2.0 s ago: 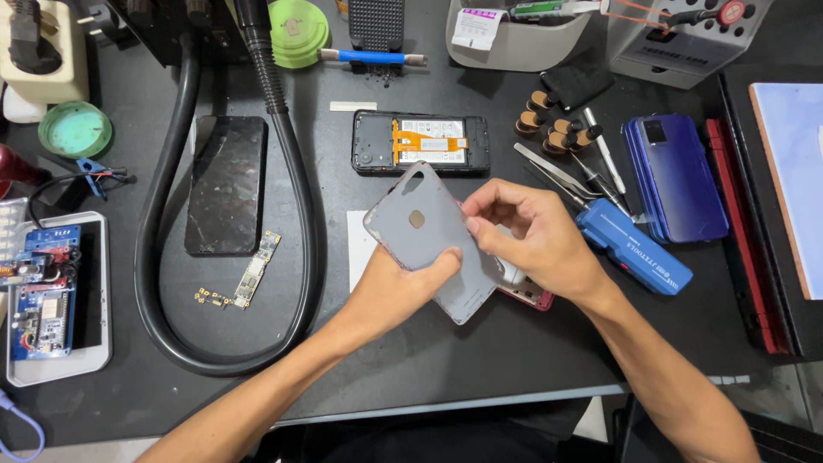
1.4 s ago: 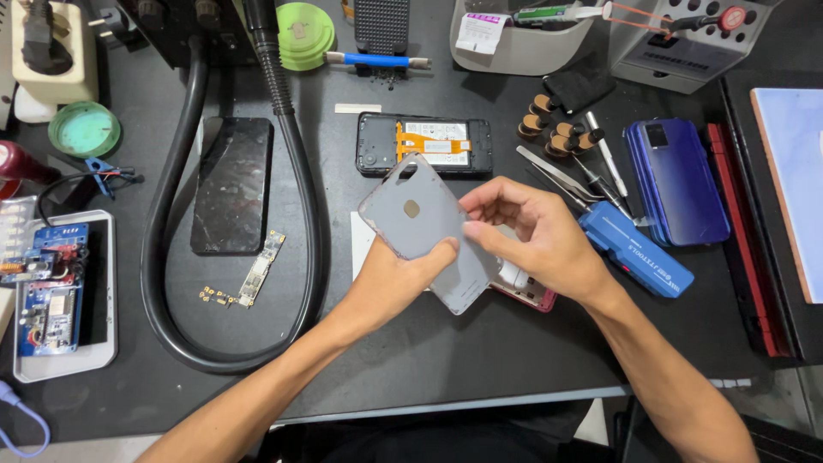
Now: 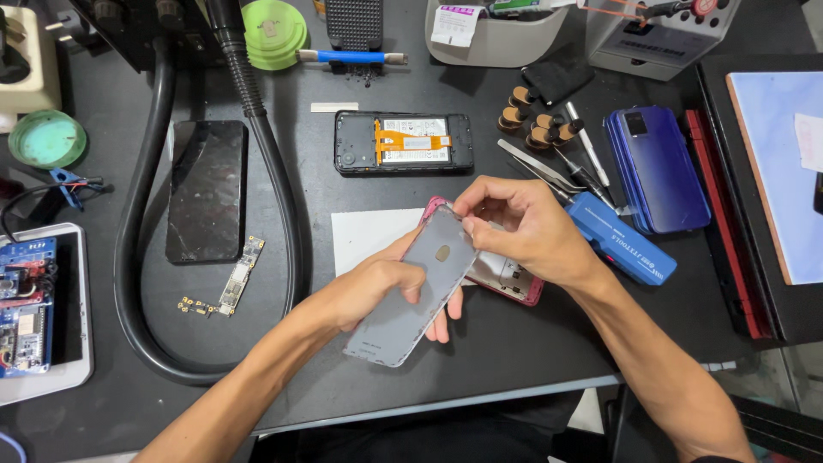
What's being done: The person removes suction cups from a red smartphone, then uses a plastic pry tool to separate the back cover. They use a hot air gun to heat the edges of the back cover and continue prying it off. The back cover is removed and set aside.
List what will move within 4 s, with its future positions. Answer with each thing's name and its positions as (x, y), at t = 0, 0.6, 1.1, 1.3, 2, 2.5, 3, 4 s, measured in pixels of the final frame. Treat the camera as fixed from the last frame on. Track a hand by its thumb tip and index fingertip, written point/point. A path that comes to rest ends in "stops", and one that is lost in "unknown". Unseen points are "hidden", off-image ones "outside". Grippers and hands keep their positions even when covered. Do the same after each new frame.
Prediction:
gray phone back cover: (414, 287) (410, 296) (417, 286) (421, 283) (426, 282) (437, 291) (425, 275) (423, 285)
left hand: (411, 294)/(466, 233) (405, 300)/(463, 265) (410, 290)/(464, 245) (414, 285)/(467, 241) (418, 285)/(467, 239) (432, 297)/(475, 264) (418, 283)/(468, 222) (415, 293)/(462, 234)
right hand: (463, 229)/(455, 221) (462, 234)/(453, 234) (457, 215)/(450, 219) (466, 216)/(454, 215) (471, 216)/(461, 219) (457, 209)/(477, 235) (466, 215)/(454, 209) (463, 224)/(445, 217)

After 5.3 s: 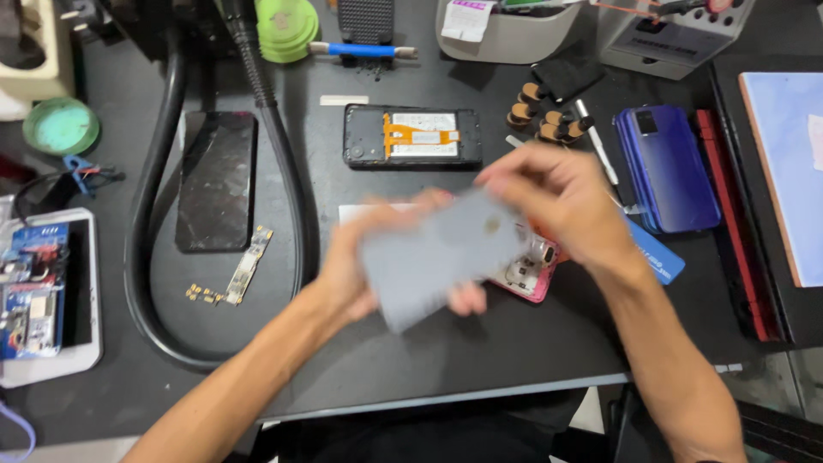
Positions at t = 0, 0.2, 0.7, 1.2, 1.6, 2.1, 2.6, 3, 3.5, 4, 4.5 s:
gray phone back cover: (441, 256) (428, 173) (411, 221) (410, 211) (406, 206) (439, 220) (419, 215) (409, 213) (432, 239) (433, 234) (443, 239)
left hand: (403, 212)/(471, 205) (382, 170)/(439, 159) (428, 213)/(442, 194) (425, 205)/(435, 183) (423, 201)/(436, 179) (449, 218)/(452, 199) (435, 210)/(442, 184) (426, 208)/(428, 179) (456, 239)/(446, 174) (453, 234)/(441, 167) (465, 239)/(456, 167)
right hand: (495, 186)/(484, 181) (501, 166)/(492, 159) (463, 204)/(478, 219) (465, 197)/(477, 210) (469, 203)/(469, 198) (470, 197)/(490, 218) (464, 202)/(456, 199) (480, 208)/(465, 186) (457, 211)/(457, 213) (455, 203)/(453, 216) (477, 176)/(457, 187)

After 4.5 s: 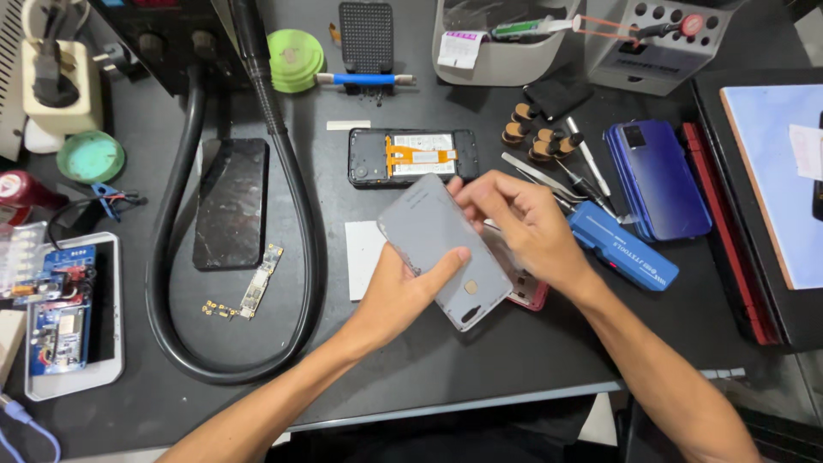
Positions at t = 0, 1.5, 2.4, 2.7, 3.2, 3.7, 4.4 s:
gray phone back cover: (445, 252) (445, 270) (454, 271) (443, 266) (430, 255) (440, 262) (419, 250)
left hand: (466, 252)/(455, 184) (450, 235)/(454, 189) (449, 238)/(454, 198) (439, 230)/(443, 188) (423, 225)/(425, 179) (435, 229)/(441, 188) (406, 219)/(416, 196)
right hand: (475, 192)/(457, 203) (471, 202)/(462, 215) (468, 198)/(465, 224) (470, 200)/(458, 203) (458, 224)/(443, 208) (466, 200)/(459, 221) (452, 229)/(439, 224)

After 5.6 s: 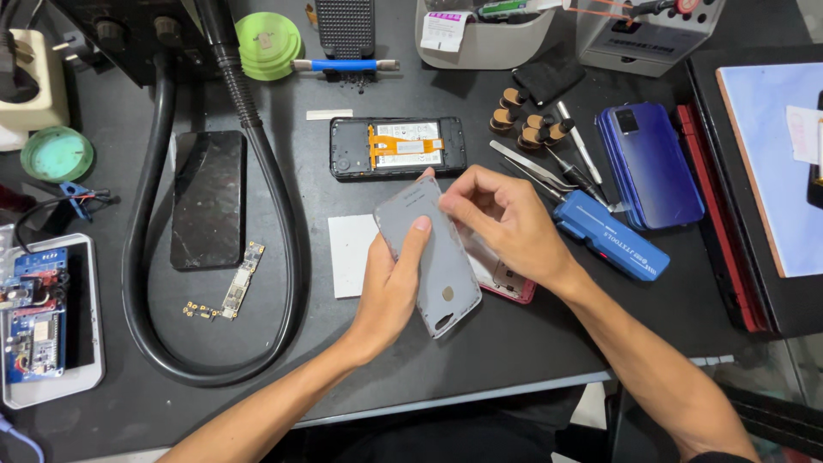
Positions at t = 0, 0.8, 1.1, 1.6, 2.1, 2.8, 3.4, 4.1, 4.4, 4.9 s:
gray phone back cover: (427, 256) (433, 258) (427, 252) (378, 196) (402, 225) (414, 227) (411, 231) (362, 219) (375, 225) (328, 212)
left hand: (422, 222)/(428, 183) (430, 225)/(435, 182) (415, 215)/(420, 173) (359, 176)/(331, 128) (423, 222)/(390, 148) (438, 228)/(410, 152) (435, 228)/(409, 158) (381, 200)/(326, 137) (392, 210)/(346, 151) (345, 194)/(288, 152)
right hand: (444, 205)/(446, 210) (446, 194)/(447, 200) (479, 168)/(485, 197) (470, 201)/(450, 175) (447, 207)/(453, 214) (450, 208)/(451, 206) (445, 206)/(455, 205) (459, 207)/(443, 167) (463, 193)/(453, 199) (466, 188)/(438, 203)

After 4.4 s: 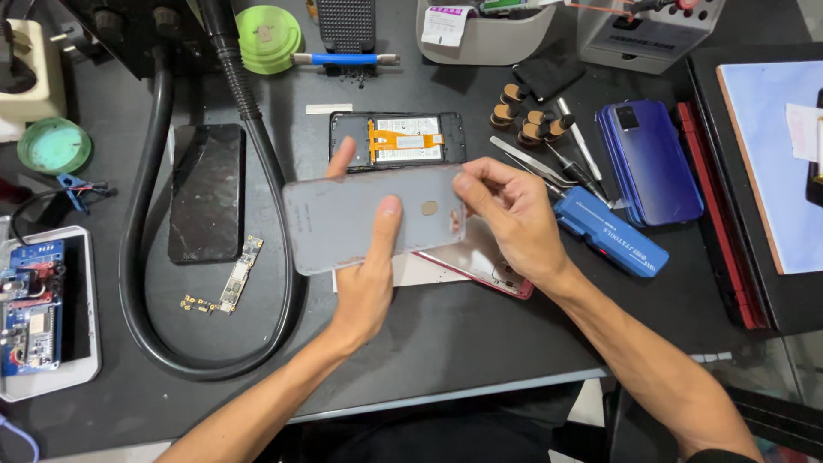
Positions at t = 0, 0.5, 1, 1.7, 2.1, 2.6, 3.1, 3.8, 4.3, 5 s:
gray phone back cover: (374, 220) (327, 206) (352, 217) (423, 207) (404, 207) (403, 208) (402, 212) (402, 218) (396, 214) (395, 211)
blue electric glue remover tool: (611, 233) (611, 233) (611, 233) (608, 232) (637, 252) (616, 302) (614, 295) (609, 296) (604, 297) (603, 291)
left hand: (391, 205)/(345, 146) (344, 188)/(288, 146) (375, 202)/(324, 159) (448, 231)/(459, 194) (426, 213)/(435, 173) (432, 221)/(437, 184) (432, 225)/(443, 197) (435, 235)/(451, 207) (432, 230)/(445, 202) (427, 223)/(440, 194)
right hand: (462, 188)/(452, 195) (465, 183)/(437, 199) (448, 199)/(441, 210) (579, 247)/(610, 197) (617, 273)/(655, 226) (577, 324)/(589, 256) (584, 306)/(603, 256) (578, 311)/(600, 259) (576, 310)/(594, 260) (574, 304)/(594, 256)

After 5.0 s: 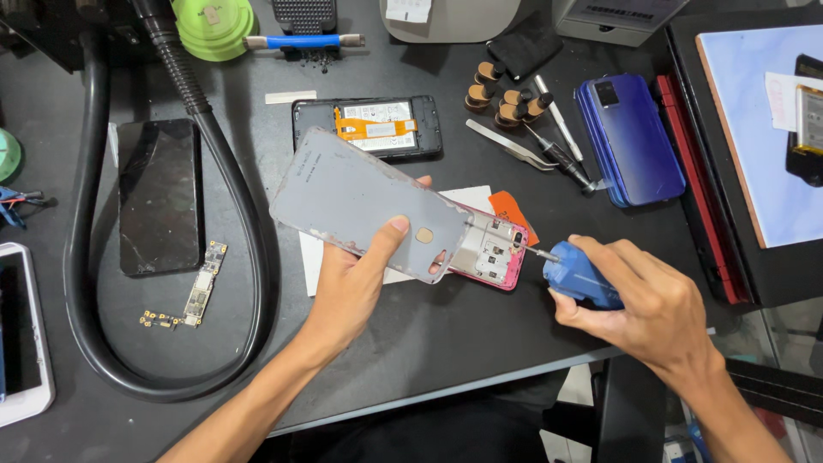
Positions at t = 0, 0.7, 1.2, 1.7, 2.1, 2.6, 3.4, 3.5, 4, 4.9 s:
blue electric glue remover tool: (588, 278) (586, 275) (580, 277) (579, 280) (583, 274) (580, 278) (576, 278) (574, 282) (575, 285) (565, 293)
left hand: (402, 219)/(415, 186) (404, 221)/(414, 188) (401, 221)/(409, 184) (400, 219)/(408, 184) (399, 217)/(406, 182) (400, 218)/(407, 182) (400, 216)/(406, 181) (400, 216)/(406, 181) (401, 217)/(410, 188) (391, 211)/(396, 174)
right hand: (559, 292)/(577, 241) (557, 289)/(577, 237) (549, 294)/(567, 241) (549, 297)/(566, 244) (550, 291)/(570, 239) (550, 293)/(569, 243) (547, 295)/(564, 243) (546, 298)/(561, 247) (548, 301)/(562, 247) (539, 311)/(552, 256)

